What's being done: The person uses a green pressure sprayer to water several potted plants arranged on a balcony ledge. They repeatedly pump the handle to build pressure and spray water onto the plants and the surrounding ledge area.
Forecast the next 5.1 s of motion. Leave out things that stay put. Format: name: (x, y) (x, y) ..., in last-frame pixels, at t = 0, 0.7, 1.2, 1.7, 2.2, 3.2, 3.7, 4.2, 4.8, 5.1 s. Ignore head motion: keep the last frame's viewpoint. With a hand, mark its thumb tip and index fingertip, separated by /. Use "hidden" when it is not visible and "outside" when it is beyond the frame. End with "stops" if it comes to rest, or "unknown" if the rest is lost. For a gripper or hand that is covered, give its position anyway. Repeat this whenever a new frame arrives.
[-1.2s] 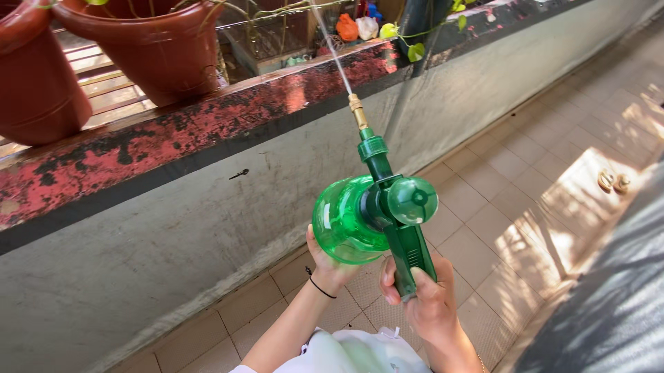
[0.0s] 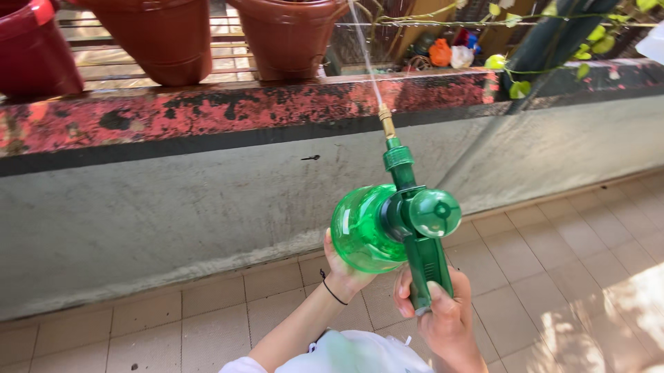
green pressure sprayer: (386, 221) (348, 212) (272, 236) (212, 258) (242, 213) (410, 193) (477, 269) outside outside outside
left hand: (325, 230)/(374, 210) (280, 227)/(330, 200) (219, 279)/(262, 230) (165, 300)/(194, 242) (198, 262)/(243, 211) (333, 227)/(382, 211) (374, 279)/(412, 273) outside outside outside
right hand: (432, 288)/(407, 292) (411, 280)/(377, 285) (341, 286)/(323, 303) (301, 319)/(278, 331) (309, 260)/(289, 286) (477, 230)/(443, 252) (534, 327)/(525, 309) outside outside outside

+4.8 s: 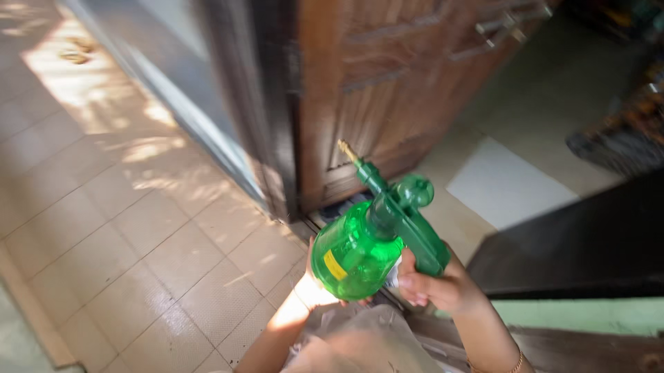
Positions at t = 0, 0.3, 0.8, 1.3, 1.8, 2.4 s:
green pressure sprayer: (371, 236) (474, 241) (535, 269) (583, 280) (489, 182) (464, 97)
left hand: (313, 237)/(369, 256) (398, 233)/(404, 222) (504, 308)/(535, 218) (407, 187)/(421, 176) (404, 160)/(418, 131) (463, 117)/(473, 74)
right hand: (407, 282)/(417, 285) (475, 292)/(487, 302) (513, 310)/(521, 326) (544, 304)/(556, 324) (477, 198)/(486, 214) (468, 110)/(477, 114)

